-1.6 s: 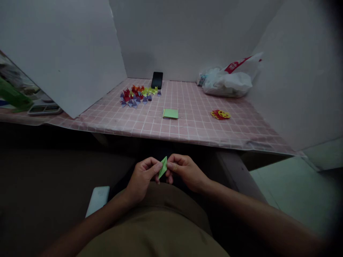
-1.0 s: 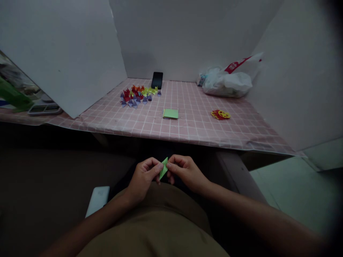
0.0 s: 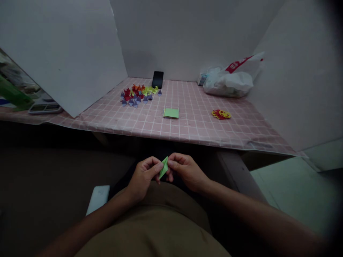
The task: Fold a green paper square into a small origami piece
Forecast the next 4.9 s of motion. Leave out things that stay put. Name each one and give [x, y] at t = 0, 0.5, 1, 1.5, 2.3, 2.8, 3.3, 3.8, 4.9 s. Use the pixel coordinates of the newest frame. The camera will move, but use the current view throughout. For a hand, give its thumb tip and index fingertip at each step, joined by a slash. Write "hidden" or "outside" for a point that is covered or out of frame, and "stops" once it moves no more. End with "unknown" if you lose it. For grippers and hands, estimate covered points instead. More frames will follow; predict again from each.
left hand: [164, 164]/[163, 171] [165, 164]/[162, 172] [165, 164]/[163, 172] [165, 165]/[163, 173] [170, 170]/[167, 174] [161, 160]/[158, 165] [162, 162]/[161, 168] [162, 161]/[162, 169] [164, 164]/[162, 171]

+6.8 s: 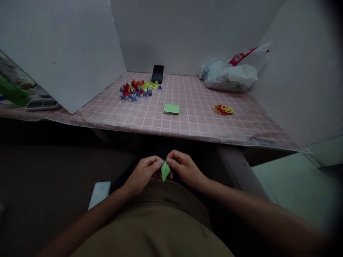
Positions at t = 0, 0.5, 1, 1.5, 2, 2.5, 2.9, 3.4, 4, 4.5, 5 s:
folded green origami paper: [165, 171] [164, 168] [164, 162] stops
left hand: [165, 161]/[166, 169] [164, 161]/[163, 167] [163, 160]/[163, 164] [163, 160]/[162, 166] stops

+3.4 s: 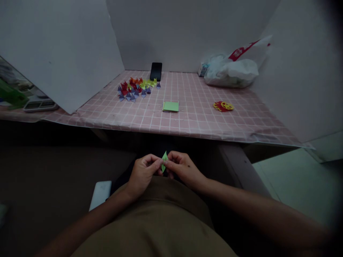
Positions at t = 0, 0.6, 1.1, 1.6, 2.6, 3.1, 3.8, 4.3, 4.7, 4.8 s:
left hand: [163, 160]/[162, 165] [162, 158]/[160, 164] [162, 159]/[160, 165] [162, 159]/[161, 166] [166, 164]/[163, 169] [166, 164]/[164, 169] [163, 160]/[160, 167] [158, 155]/[158, 162] [160, 158]/[160, 162] [161, 159]/[160, 163]

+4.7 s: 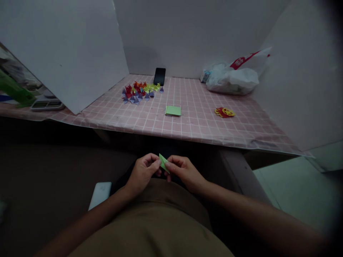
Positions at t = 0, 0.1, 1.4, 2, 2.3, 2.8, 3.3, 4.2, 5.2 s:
folded green origami paper: [163, 163] [164, 165] [164, 170] [163, 170] [164, 170] [165, 170] [165, 170] [166, 172] [167, 163]
left hand: [163, 160]/[162, 165] [163, 161]/[162, 166] [165, 163]/[161, 168] [165, 163]/[162, 168] [164, 163]/[162, 168] [166, 164]/[165, 168] [168, 168]/[165, 170] [171, 171]/[168, 177] [170, 170]/[167, 171]
right hand: [165, 163]/[167, 170] [167, 161]/[167, 169] [164, 164]/[166, 171] [166, 163]/[166, 170] [164, 163]/[166, 171] [166, 164]/[171, 172] [167, 165]/[170, 173] [165, 163]/[170, 171] [169, 156]/[172, 163]

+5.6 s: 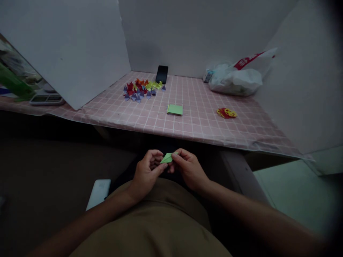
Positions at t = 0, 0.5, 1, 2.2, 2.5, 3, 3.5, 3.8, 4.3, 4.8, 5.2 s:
folded green origami paper: [167, 158] [167, 157] [166, 159] [166, 162] [165, 163] [166, 167] [165, 167] [166, 164] [167, 159] [167, 157] [165, 157]
left hand: [167, 164]/[163, 156] [165, 162]/[162, 161] [163, 160]/[161, 163] [166, 163]/[163, 157] [167, 164]/[163, 171] [169, 166]/[163, 173] [167, 166]/[162, 173] [166, 163]/[160, 170] [160, 157]/[159, 164] [166, 152]/[167, 162] [165, 151]/[167, 156]
right hand: [172, 155]/[174, 160] [171, 156]/[173, 161] [170, 158]/[172, 162] [168, 160]/[170, 165] [168, 160]/[169, 167] [166, 162]/[169, 170] [165, 163]/[169, 171] [168, 159]/[171, 169] [170, 155]/[173, 166] [168, 158]/[169, 166] [167, 158]/[168, 167]

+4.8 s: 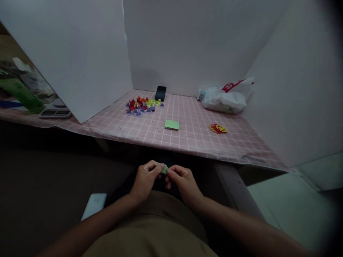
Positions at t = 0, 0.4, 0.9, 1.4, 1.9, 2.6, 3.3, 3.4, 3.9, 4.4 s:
left hand: [164, 165]/[164, 174] [163, 163]/[164, 168] [163, 165]/[159, 177] [164, 176]/[165, 167] [162, 170]/[161, 176] stops

